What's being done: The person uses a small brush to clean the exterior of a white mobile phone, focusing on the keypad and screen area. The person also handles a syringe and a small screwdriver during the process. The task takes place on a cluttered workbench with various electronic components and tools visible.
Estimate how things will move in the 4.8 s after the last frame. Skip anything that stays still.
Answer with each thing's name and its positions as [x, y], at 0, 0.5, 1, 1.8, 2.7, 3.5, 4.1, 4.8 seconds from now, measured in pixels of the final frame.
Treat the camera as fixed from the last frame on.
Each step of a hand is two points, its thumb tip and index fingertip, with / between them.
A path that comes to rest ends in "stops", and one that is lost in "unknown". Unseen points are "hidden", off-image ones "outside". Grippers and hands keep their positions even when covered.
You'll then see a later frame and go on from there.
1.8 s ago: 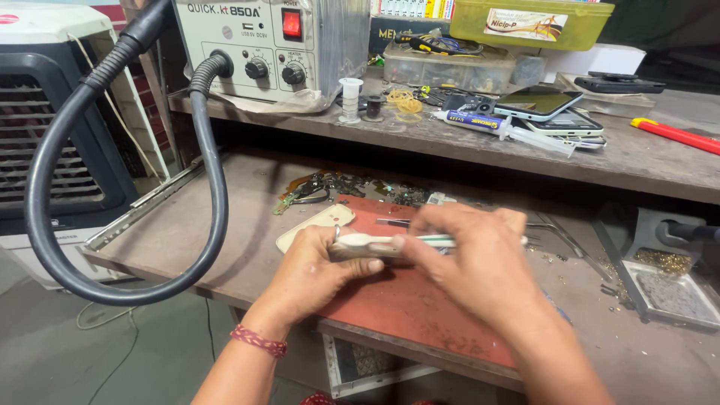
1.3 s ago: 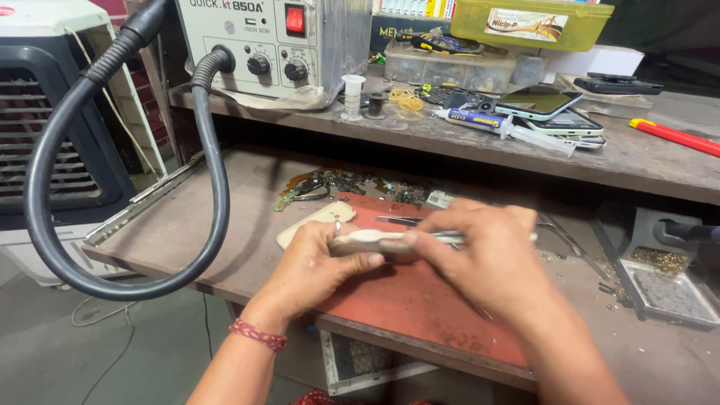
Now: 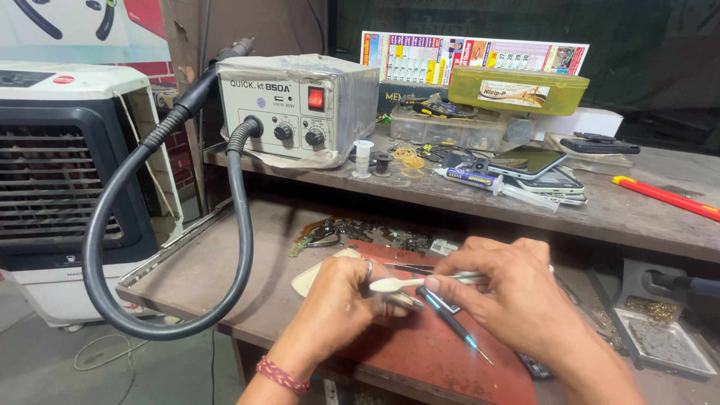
white keypad mobile phone: [396, 298] [396, 297] [392, 289] [407, 282] [384, 278] [382, 288] [380, 291] [376, 283]
white and green toothbrush: [461, 278] [474, 283] [489, 288] [446, 263] [511, 288] [498, 282] [451, 283] [435, 270]
left hand: [406, 310]/[412, 292] [405, 307]/[410, 290] [403, 305]/[411, 288] [408, 302]/[408, 277] [375, 284]/[382, 266] [378, 295]/[381, 275] [381, 296]/[385, 277] [374, 287]/[381, 272]
right hand: [432, 285]/[440, 275] [444, 289]/[452, 276] [466, 297]/[472, 288] [427, 284]/[425, 269] [473, 279]/[482, 272] [460, 274]/[476, 278] [417, 282]/[431, 278] [403, 273]/[415, 270]

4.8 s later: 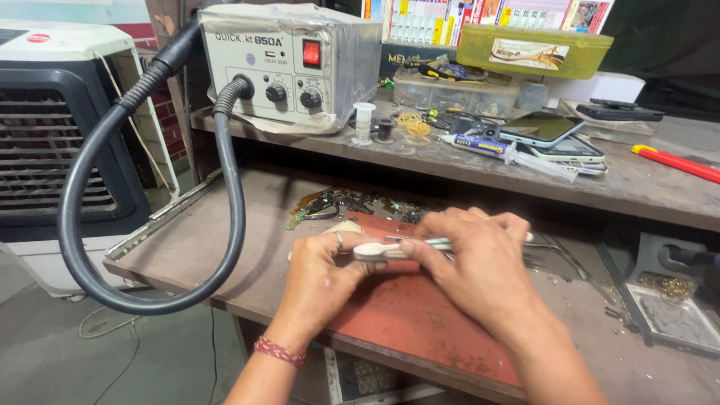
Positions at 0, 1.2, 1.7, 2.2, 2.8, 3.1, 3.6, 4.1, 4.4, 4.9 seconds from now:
white and green toothbrush: [441, 244] [435, 244] [433, 243] [437, 243] [449, 245] [440, 248] [439, 248] [483, 245] [432, 243] [482, 244]
right hand: [406, 248]/[419, 244] [397, 250]/[414, 243] [396, 248]/[412, 244] [402, 243]/[413, 240] [413, 245]/[427, 242] [404, 248]/[418, 243] [402, 247]/[421, 250] [440, 241]/[463, 248] [397, 243]/[412, 241] [440, 234]/[459, 242]

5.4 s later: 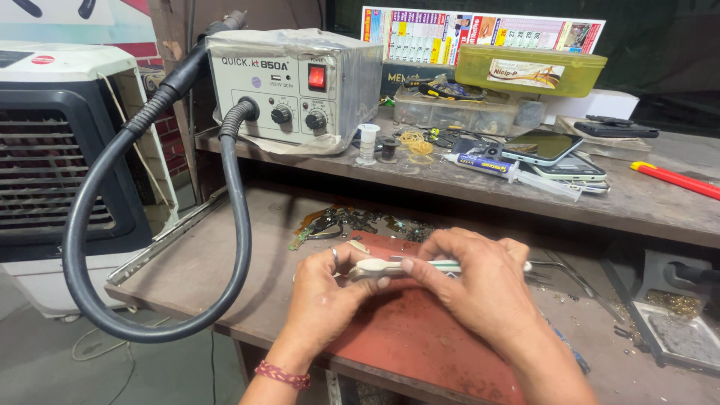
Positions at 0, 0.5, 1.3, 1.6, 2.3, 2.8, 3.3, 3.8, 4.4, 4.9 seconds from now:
white keypad mobile phone: [382, 275] [361, 280] [370, 275] [380, 265] [389, 270] [382, 269] [382, 266] [362, 252] [370, 285] [367, 290]
white and green toothbrush: [443, 267] [420, 269] [431, 263] [457, 262] [449, 253] [454, 251] [478, 257] [484, 255] [448, 250] [447, 244]
left hand: [384, 280]/[374, 271] [385, 280]/[375, 272] [383, 277]/[374, 270] [373, 272]/[366, 253] [388, 280]/[385, 256] [386, 274]/[389, 256] [383, 273]/[387, 252] [368, 254]/[368, 235] [345, 246]/[372, 253] [348, 247]/[376, 251]
right hand: [407, 266]/[424, 263] [384, 274]/[406, 269] [393, 267]/[412, 259] [418, 261]/[439, 260] [413, 256]/[431, 252] [409, 260]/[434, 249] [431, 262]/[456, 252] [444, 260]/[469, 256] [411, 254]/[430, 251] [410, 245]/[429, 241]

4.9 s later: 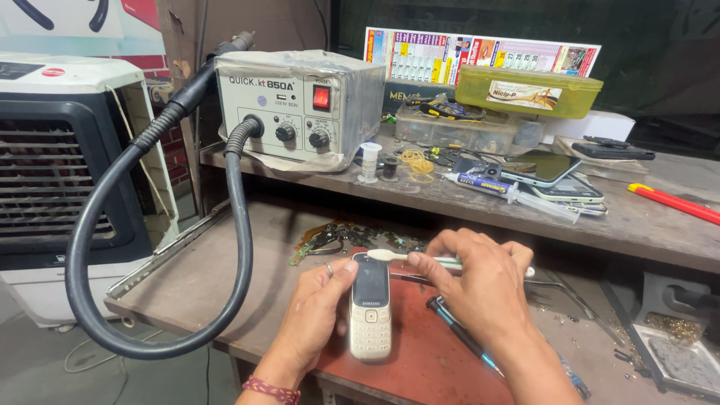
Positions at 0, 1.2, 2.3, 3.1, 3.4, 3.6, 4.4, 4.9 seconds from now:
white keypad mobile phone: [370, 307] [368, 303] [372, 308] [369, 310] [366, 311] [364, 310] [365, 320] [365, 321]
white and green toothbrush: [450, 262] [437, 270] [427, 259] [426, 257] [422, 264] [422, 255] [426, 281] [428, 285]
right hand: [413, 262]/[432, 258] [401, 273]/[421, 270] [392, 265]/[409, 256] [393, 268]/[409, 259] [389, 277]/[407, 265] [389, 261]/[406, 255] [394, 305]/[408, 285] [395, 308]/[412, 286]

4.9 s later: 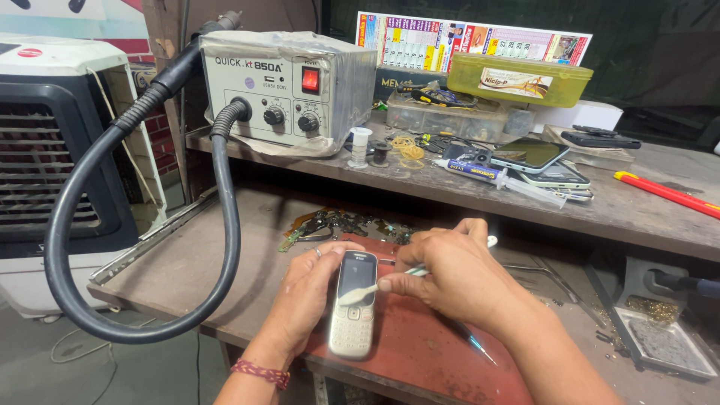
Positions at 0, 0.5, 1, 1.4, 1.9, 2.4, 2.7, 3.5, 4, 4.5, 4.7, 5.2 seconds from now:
white and green toothbrush: [417, 270] [418, 255] [414, 242] [408, 268] [447, 257] [423, 245] [417, 269] [414, 262] [413, 240] [412, 238] [412, 251] [413, 255]
right hand: [385, 292]/[401, 271] [386, 267]/[401, 256] [379, 252]/[397, 244] [379, 290]/[392, 267] [413, 270]/[428, 256] [390, 254]/[405, 249] [391, 291]/[403, 277] [383, 279]/[397, 265] [382, 249]/[397, 243] [379, 241]/[396, 237] [378, 261]/[396, 252] [383, 265]/[396, 254]

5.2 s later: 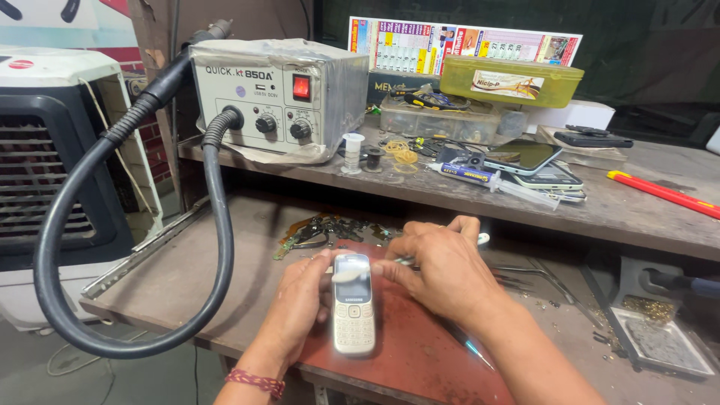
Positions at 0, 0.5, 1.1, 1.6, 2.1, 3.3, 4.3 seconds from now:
white and green toothbrush: [406, 260] [417, 249] [414, 255] [416, 256] [417, 254] [415, 253] [412, 257]
right hand: [377, 271]/[389, 259] [388, 257]/[406, 252] [383, 267]/[400, 256] [383, 266]/[399, 256] [388, 262]/[403, 257] [377, 263]/[394, 257] [377, 273]/[392, 260]

